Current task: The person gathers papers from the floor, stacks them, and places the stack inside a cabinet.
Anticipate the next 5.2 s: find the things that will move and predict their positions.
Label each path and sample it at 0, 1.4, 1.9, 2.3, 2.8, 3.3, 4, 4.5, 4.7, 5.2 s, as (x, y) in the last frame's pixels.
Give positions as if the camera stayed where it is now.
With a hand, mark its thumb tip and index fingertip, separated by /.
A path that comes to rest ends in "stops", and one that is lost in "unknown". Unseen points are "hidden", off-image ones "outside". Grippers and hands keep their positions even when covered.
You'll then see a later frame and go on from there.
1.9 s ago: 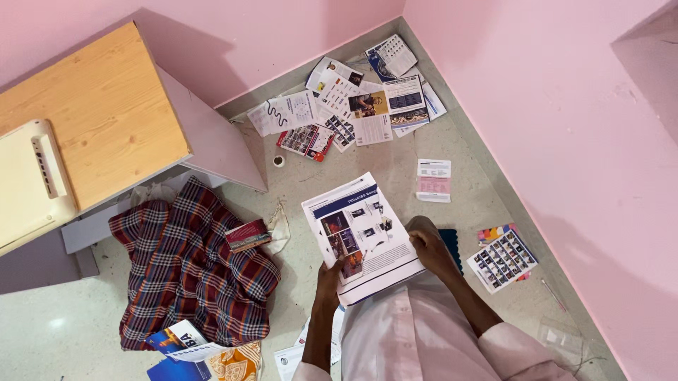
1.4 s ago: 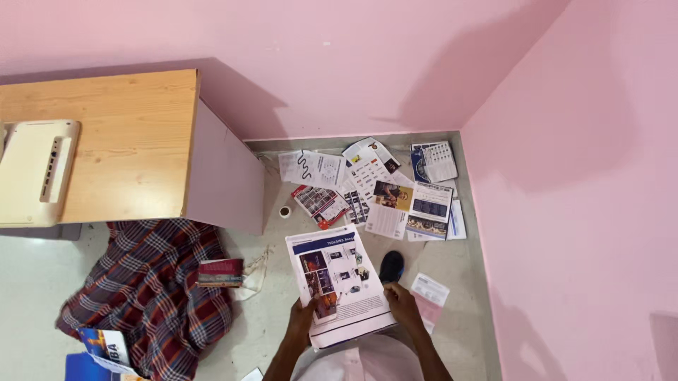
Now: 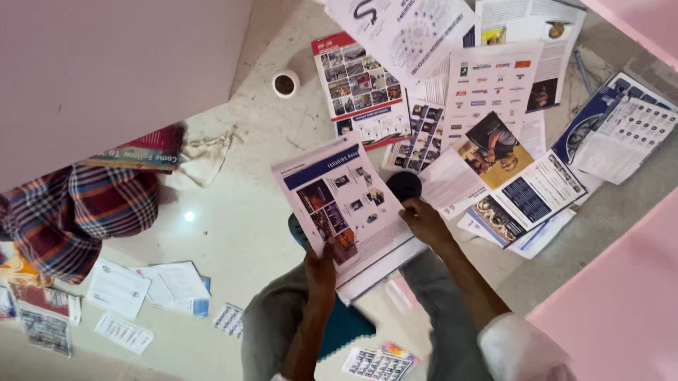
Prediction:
stack of gathered papers: (347, 215) (315, 108) (307, 101) (312, 99) (355, 112) (445, 148) (435, 166) (427, 174) (423, 168) (422, 166)
red and white brochure: (362, 90) (378, 115) (372, 101) (409, 40) (460, 105) (490, 127) (426, 142) (416, 156) (410, 152) (410, 151)
left hand: (329, 238)/(328, 231) (290, 122)/(293, 115) (284, 116)/(282, 105) (291, 116)/(295, 115) (346, 119)/(349, 114) (421, 160)/(421, 156) (413, 164)/(411, 151) (410, 169)/(407, 157) (405, 164)/(402, 153) (401, 162)/(402, 151)
right hand: (400, 210)/(403, 206) (361, 161)/(362, 142) (397, 127)/(396, 117) (468, 78)/(467, 61) (523, 158)/(526, 149) (469, 209)/(477, 197) (485, 207)/(482, 204) (450, 213)/(449, 215) (448, 208)/(445, 215) (449, 201)/(445, 207)

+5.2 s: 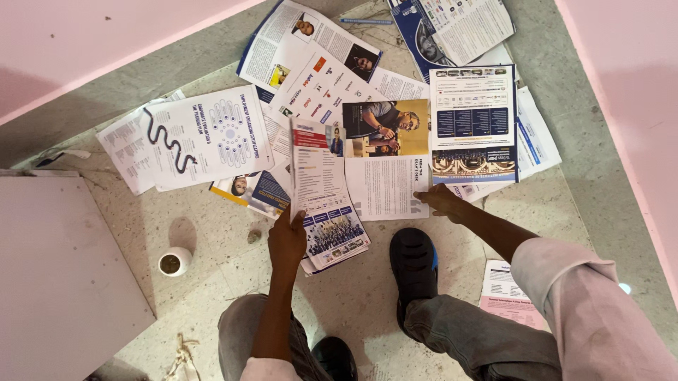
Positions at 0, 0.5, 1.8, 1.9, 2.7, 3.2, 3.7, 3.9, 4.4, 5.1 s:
stack of gathered papers: (326, 196) (327, 196) (288, 184) (277, 182) (267, 197) (304, 185) (332, 186) (349, 194) (357, 198) (346, 202)
red and white brochure: (327, 193) (328, 193) (287, 179) (275, 178) (216, 152) hidden hidden hidden hidden hidden
sheet with large yellow photo of a man: (387, 160) (380, 168) (341, 149) (329, 163) (232, 228) (266, 207) (335, 184) (358, 189) (367, 186) (353, 194)
left hand: (302, 212)/(297, 203) (302, 215)/(298, 203) (272, 210)/(268, 202) (264, 208)/(261, 201) (263, 215)/(274, 208) (272, 213)/(281, 205) (310, 207)/(310, 198) (323, 209)/(324, 202) (331, 212)/(331, 205) (322, 216)/(321, 208)
right hand: (416, 193)/(423, 200) (412, 185)/(416, 188) (404, 144)/(402, 128) (412, 120)/(409, 106) (370, 169)/(370, 159) (355, 186)/(359, 163) (393, 184)/(393, 176) (426, 175)/(430, 175) (430, 195)/(433, 171) (435, 176)/(431, 170)

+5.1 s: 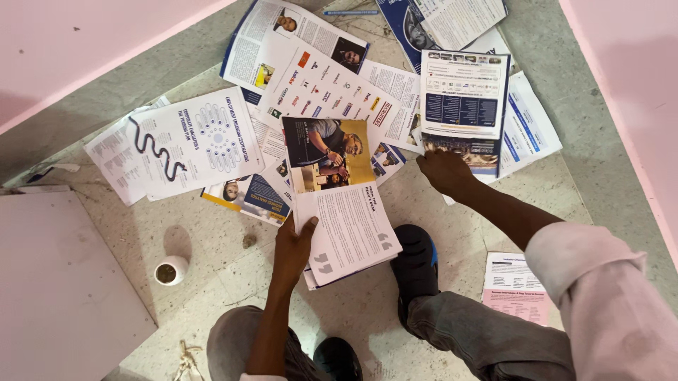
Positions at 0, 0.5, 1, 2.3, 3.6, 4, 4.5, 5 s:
stack of gathered papers: (339, 203) (302, 204) (301, 202) (329, 199) (341, 199) (327, 202) (286, 212) (295, 205)
sheet with large yellow photo of a man: (340, 199) (290, 210) (258, 189) hidden hidden hidden hidden hidden
navy and white brochure with arches photo: (463, 111) (321, 149) (305, 175) (328, 195) (341, 195) (327, 200) (261, 209) hidden
white sheet with blue bars: (527, 127) (527, 127) (527, 127) (527, 127) (527, 127) (486, 129) (290, 169) (301, 195)
left hand: (314, 220)/(314, 211) (292, 216)/(292, 208) (292, 223)/(286, 211) (314, 225)/(313, 214) (328, 221)/(327, 212) (316, 224)/(313, 212) (285, 224)/(286, 214) (288, 226)/(285, 215)
right hand: (430, 171)/(426, 164) (331, 225)/(323, 210) (318, 268)/(306, 254) (382, 195)/(382, 180) (442, 174)/(439, 147) (435, 149)/(442, 129) (352, 217)/(344, 211) (355, 256)/(347, 242)

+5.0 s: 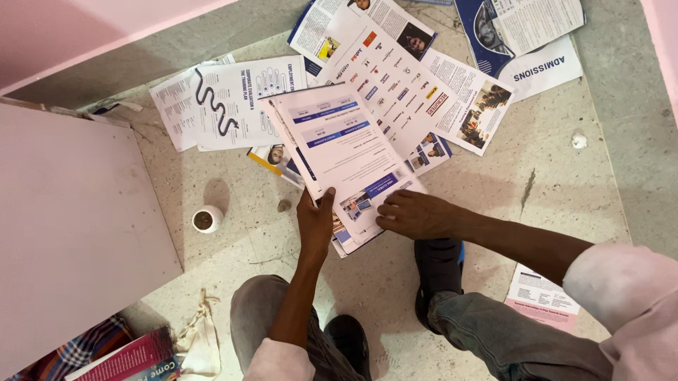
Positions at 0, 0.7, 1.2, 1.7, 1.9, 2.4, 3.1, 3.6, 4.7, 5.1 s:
stack of gathered papers: (341, 171) (359, 173) (332, 180) (318, 188) (323, 191) (325, 189) (329, 174) (340, 173) (357, 180) (351, 181)
white sheet with blue bars: (347, 164) (360, 168) (334, 177) (320, 186) (325, 190) (327, 188) (331, 173) (347, 223) hidden hidden
sheet of company logos: (390, 85) (390, 85) (390, 85) (380, 91) (382, 100) (386, 104) (390, 115) (348, 150) (352, 175) (348, 179)
left hand: (332, 190)/(329, 180) (349, 199)/(342, 189) (323, 205)/(315, 190) (311, 213)/(304, 200) (317, 214)/(307, 199) (316, 211)/(308, 197) (324, 197)/(317, 184) (339, 195)/(332, 183) (340, 211)/(333, 195) (329, 213)/(324, 193)
right hand: (388, 233)/(383, 218) (394, 177)/(401, 165) (405, 185)/(412, 175) (415, 168)/(409, 159) (414, 178)/(405, 166) (407, 189)/(394, 175) (386, 186)/(381, 169) (380, 231)/(369, 221) (389, 158)/(388, 164) (393, 173)/(401, 170)

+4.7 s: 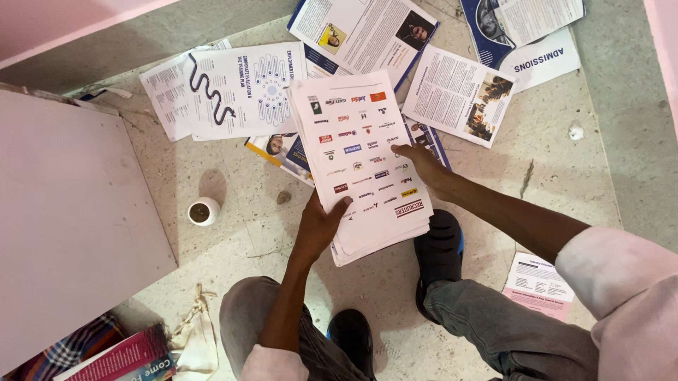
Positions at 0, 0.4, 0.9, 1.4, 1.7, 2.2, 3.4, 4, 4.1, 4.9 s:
stack of gathered papers: (362, 169) (356, 170) (348, 173) (348, 173) (348, 171) (339, 173) (336, 166) (334, 178) (334, 175) (322, 164)
sheet of company logos: (362, 162) (358, 166) (348, 168) (350, 166) (352, 163) (328, 172) (308, 99) (321, 112) (322, 110) (301, 98)
small text sheet with group photo: (459, 95) (459, 95) (459, 95) (462, 87) (462, 76) (361, 144) (349, 163) (346, 173) (346, 170) (336, 164)
sheet with grid of portraits: (426, 143) (426, 143) (426, 143) (426, 143) (426, 143) (426, 143) (426, 143) (426, 143) (426, 143) (425, 93)
left hand: (346, 200)/(338, 184) (334, 202)/(327, 182) (333, 204)/(324, 181) (333, 202)/(325, 182) (335, 199)/(329, 180) (333, 197)/(330, 181) (326, 193)/(318, 183) (326, 203)/(319, 185) (327, 202)/(319, 183) (319, 192)/(312, 179)
right hand: (395, 147)/(392, 154) (396, 163)/(402, 161) (457, 168)/(463, 153) (455, 165)/(459, 137) (449, 153)/(459, 127) (360, 190)/(347, 176) (376, 160)/(382, 159) (445, 140)/(458, 143) (446, 148)/(459, 156) (482, 109)/(478, 107)

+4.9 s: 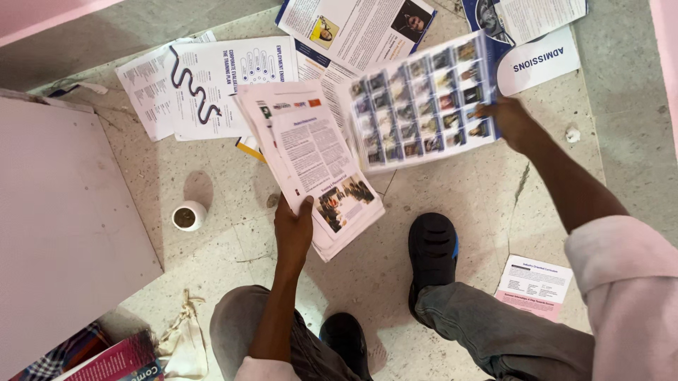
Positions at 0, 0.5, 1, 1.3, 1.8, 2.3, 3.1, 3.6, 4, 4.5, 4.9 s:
stack of gathered papers: (312, 169) (294, 162) (270, 168) (276, 163) (323, 167) (334, 173) (406, 137) (377, 135) (367, 141) (362, 144) (364, 156)
sheet of company logos: (288, 104) (230, 120) hidden hidden hidden hidden hidden hidden hidden hidden hidden
small text sheet with group photo: (326, 178) (306, 183) hidden hidden hidden hidden hidden hidden hidden hidden hidden
sheet with grid of portraits: (422, 104) (326, 139) (260, 170) (263, 170) (313, 177) (337, 173) (463, 104) (418, 104) (403, 111) (398, 116) (405, 147)
blue and white admissions booklet: (522, 34) (522, 34) (522, 34) (522, 34) (522, 34) (522, 34) (522, 34) (522, 34) (514, 11) (526, 20) (513, 48)
creased white leaflet with round icons: (541, 16) (541, 16) (541, 16) (541, 16) (541, 16) (541, 16) (541, 16) (541, 16) (541, 16) outside (542, 8)
left hand: (309, 199)/(302, 185) (302, 198)/(290, 185) (280, 201)/(269, 189) (286, 201)/(277, 189) (317, 206)/(309, 192) (321, 206)/(317, 190) (398, 165)/(387, 153) (373, 163)/(360, 158) (362, 170)/(351, 165) (358, 175)/(346, 167) (358, 191)/(349, 178)
right hand: (477, 110)/(473, 106) (375, 166)/(378, 167) (336, 202)/(346, 205) (367, 166)/(386, 168) (363, 156)/(366, 156) (382, 162)/(378, 165) (443, 134)/(442, 135) (477, 95)/(496, 79) (482, 86)/(485, 76) (492, 87)/(493, 82) (482, 122)/(482, 113)

